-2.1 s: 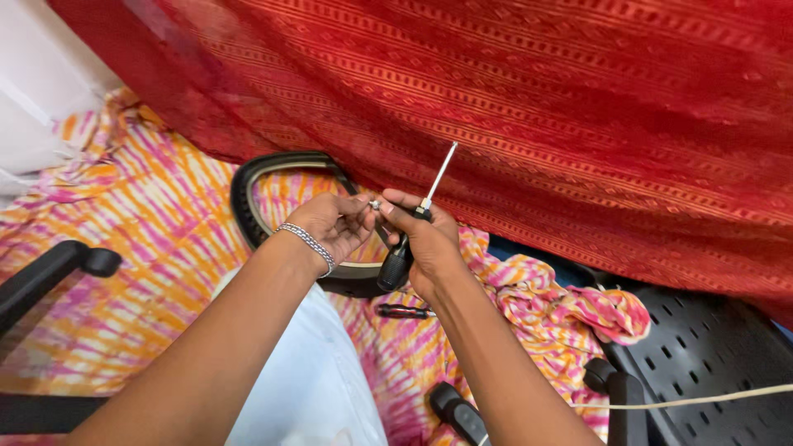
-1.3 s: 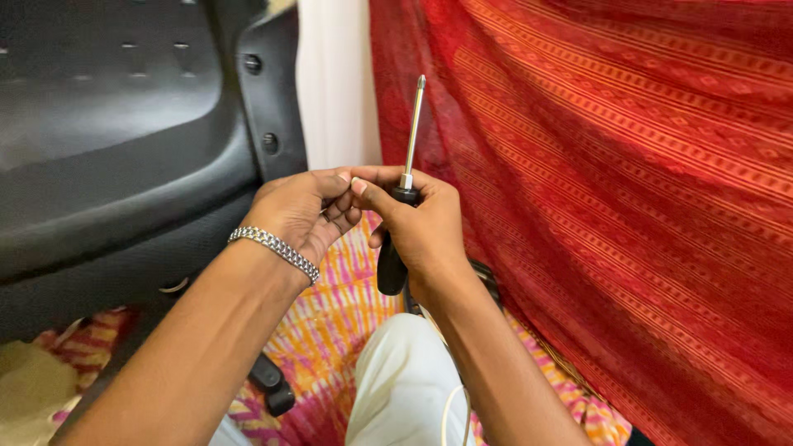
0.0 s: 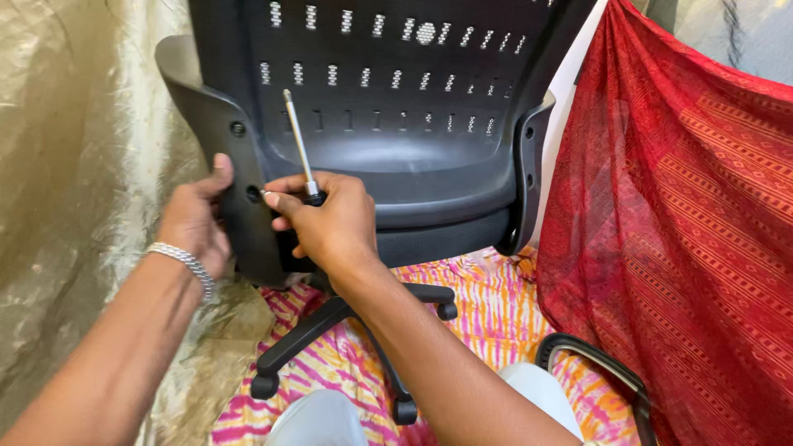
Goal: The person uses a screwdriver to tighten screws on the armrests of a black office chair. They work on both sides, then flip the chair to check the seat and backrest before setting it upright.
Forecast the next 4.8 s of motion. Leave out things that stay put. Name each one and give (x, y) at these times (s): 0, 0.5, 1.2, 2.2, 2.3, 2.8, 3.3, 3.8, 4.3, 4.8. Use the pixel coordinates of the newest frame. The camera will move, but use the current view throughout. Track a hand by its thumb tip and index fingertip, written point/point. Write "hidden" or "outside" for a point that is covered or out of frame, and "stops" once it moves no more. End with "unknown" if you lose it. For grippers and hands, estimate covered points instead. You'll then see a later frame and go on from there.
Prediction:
black-handled screwdriver: (315, 196) (311, 201) (291, 193) (296, 271) (292, 270) (292, 264) (309, 253) (309, 249) (295, 258) (280, 246)
black office chair: (378, 149) (379, 154) (374, 149) (364, 146) (362, 146) (361, 144) (360, 143) (362, 142) (362, 144) (354, 138)
left hand: (222, 154)/(244, 172) (243, 165)/(246, 165) (239, 170)/(250, 177) (253, 197)/(247, 179) (256, 199)/(247, 182) (257, 199)/(245, 181) (255, 196)/(247, 179) (259, 194)/(244, 188) (236, 138)/(264, 156) (262, 156)/(266, 167)
right hand: (267, 195)/(269, 188) (276, 205)/(278, 191) (258, 202)/(283, 191) (296, 284)/(305, 247) (289, 282)/(301, 244) (312, 289)/(309, 244) (310, 256)/(328, 259) (333, 242)/(344, 253) (315, 284)/(313, 248) (288, 260)/(306, 270)

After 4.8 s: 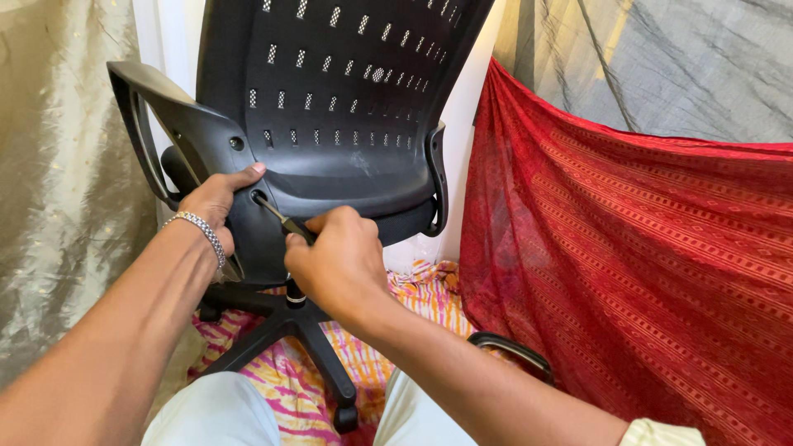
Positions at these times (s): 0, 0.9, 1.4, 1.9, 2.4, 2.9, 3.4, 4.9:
black-handled screwdriver: (292, 225) (304, 214) (299, 227) (293, 225) (295, 214) (295, 231) (297, 226) (325, 241)
left hand: (262, 165)/(257, 177) (259, 168)/(250, 171) (256, 167)/(243, 175) (255, 166)/(242, 176) (253, 164)/(245, 170) (257, 162)/(244, 169) (256, 162)/(243, 175) (271, 186)/(191, 170)
right hand: (300, 235)/(311, 245) (330, 239)/(298, 205) (315, 250)/(296, 216) (298, 210)/(312, 227) (320, 236)/(291, 201) (305, 253)/(289, 213) (289, 235)/(287, 234) (318, 249)/(331, 253)

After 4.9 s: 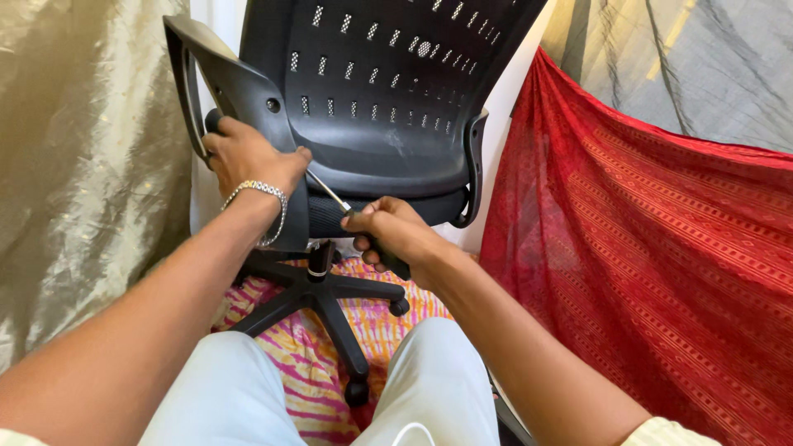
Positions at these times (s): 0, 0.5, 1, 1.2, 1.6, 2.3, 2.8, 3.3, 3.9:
black-handled screwdriver: (353, 214) (433, 192) (423, 192) (466, 193) (398, 180) (314, 165) (343, 160) (301, 87) (369, 6)
black office chair: (365, 136) (353, 129) (345, 122) (370, 131) (370, 128) (397, 147) (395, 145) (398, 130) (454, 52)
left hand: (305, 154)/(229, 130) (244, 111)/(216, 80) (328, 190)/(328, 143) (282, 155)/(247, 111) (275, 130)/(267, 139) (337, 191)/(336, 202) (253, 126)/(189, 94) (250, 151)/(180, 115) (293, 121)/(283, 109)
right hand: (346, 221)/(358, 227) (409, 184)/(413, 199) (421, 205)/(431, 194) (456, 200)/(468, 191) (376, 170)/(382, 179) (285, 156)/(302, 152) (311, 146)/(319, 142) (262, 72)/(279, 26) outside/(308, 20)

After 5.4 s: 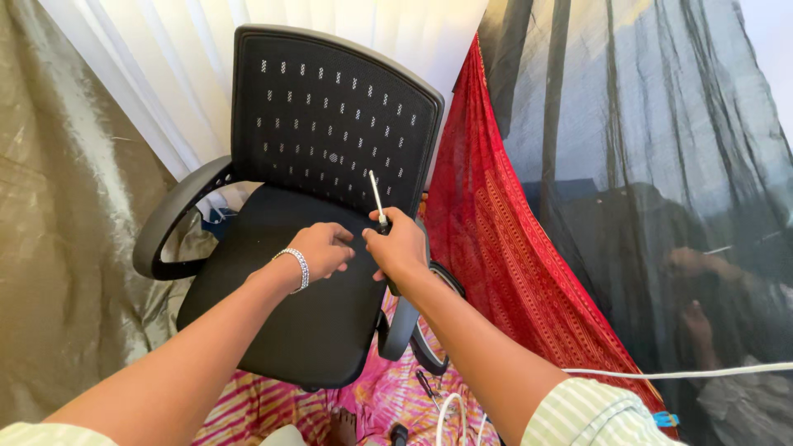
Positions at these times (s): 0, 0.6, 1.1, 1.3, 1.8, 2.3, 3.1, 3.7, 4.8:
black-handled screwdriver: (384, 224) (408, 142) (362, 149) (362, 148) (357, 135) (313, 163) (292, 223) (273, 285) (245, 285)
black office chair: (320, 217) (312, 191) (298, 210) (301, 209) (292, 205) (279, 195) stops
left hand: (350, 253)/(349, 238) (276, 141)/(248, 115) (250, 129)/(186, 126) (258, 125)/(194, 128) (245, 135)/(180, 126) (247, 174)/(226, 169) (258, 225)/(268, 218) (241, 272)/(253, 263) (223, 263)/(227, 264)
right hand: (366, 233)/(375, 219) (395, 138)/(404, 129) (349, 148)/(354, 138) (350, 148)/(354, 136) (343, 137)/(341, 131) (294, 157)/(291, 146) (272, 227)/(264, 218) (243, 315)/(244, 264) (237, 313)/(232, 310)

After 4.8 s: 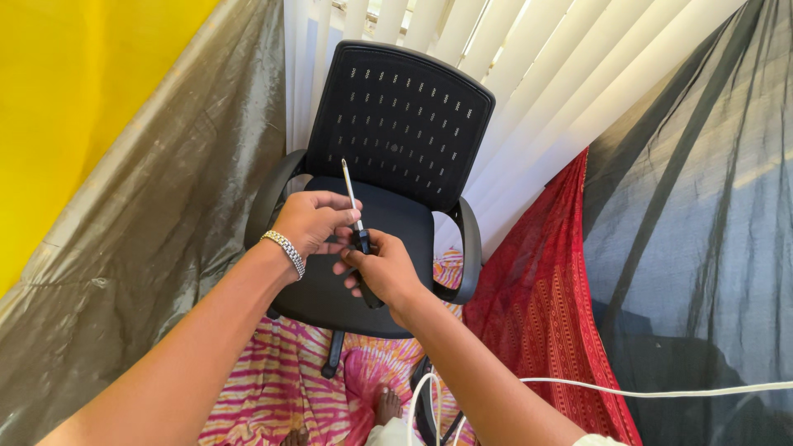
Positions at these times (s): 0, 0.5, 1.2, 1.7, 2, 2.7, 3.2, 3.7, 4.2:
black-handled screwdriver: (361, 235) (385, 215) (407, 158) (416, 89) (420, 100) (416, 109) (402, 148) (400, 158) (376, 179)
black office chair: (375, 192) (375, 192) (375, 192) (348, 159) (347, 172) (342, 179) (332, 185) (333, 181) (345, 190)
left hand: (358, 211)/(356, 214) (381, 193)/(377, 199) (403, 140)/(400, 145) (357, 96)/(343, 74) (336, 87)/(334, 41) (326, 88)/(328, 53) (310, 90)/(299, 41) (290, 114)/(269, 53) (298, 138)/(281, 103)
right hand: (347, 251)/(340, 248) (369, 229)/(366, 229) (398, 167)/(403, 152) (413, 99)/(416, 73) (413, 107)/(422, 79) (410, 115)/(417, 80) (395, 150)/(400, 133) (390, 160)/(390, 157) (362, 180)/(365, 178)

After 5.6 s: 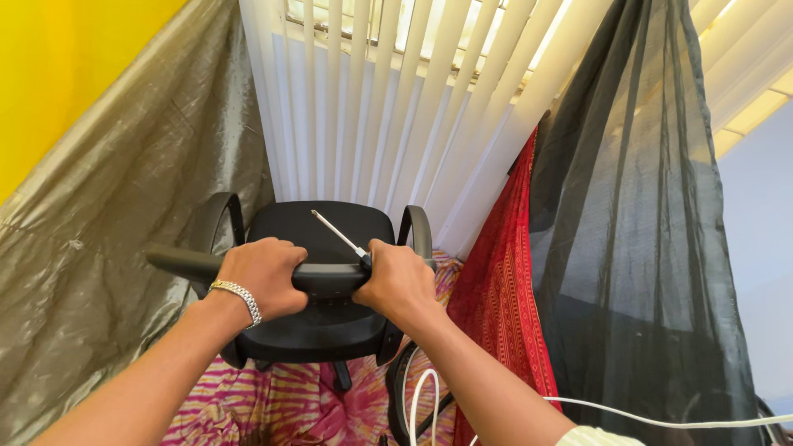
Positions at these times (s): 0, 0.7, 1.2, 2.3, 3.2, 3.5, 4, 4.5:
black-handled screwdriver: (367, 259) (349, 266) (320, 239) (271, 258) (354, 236) (360, 229) (338, 184) (304, 146)
black office chair: (316, 291) (294, 307) (266, 288) (264, 280) (305, 257) (297, 251) (278, 215) (251, 185)
left hand: (289, 289)/(287, 274) (243, 327)/(240, 315) (212, 300)/(217, 276) (268, 304)/(262, 270) (313, 278)/(321, 269) (298, 266)/(304, 265) (267, 232)/(275, 234) (251, 182)/(256, 187)
right hand: (359, 296)/(376, 267) (364, 292)/(344, 261) (333, 265)/(318, 243) (287, 274)/(258, 253) (369, 253)/(367, 244) (374, 238)/(375, 200) (350, 192)/(356, 174) (315, 154)/(315, 139)

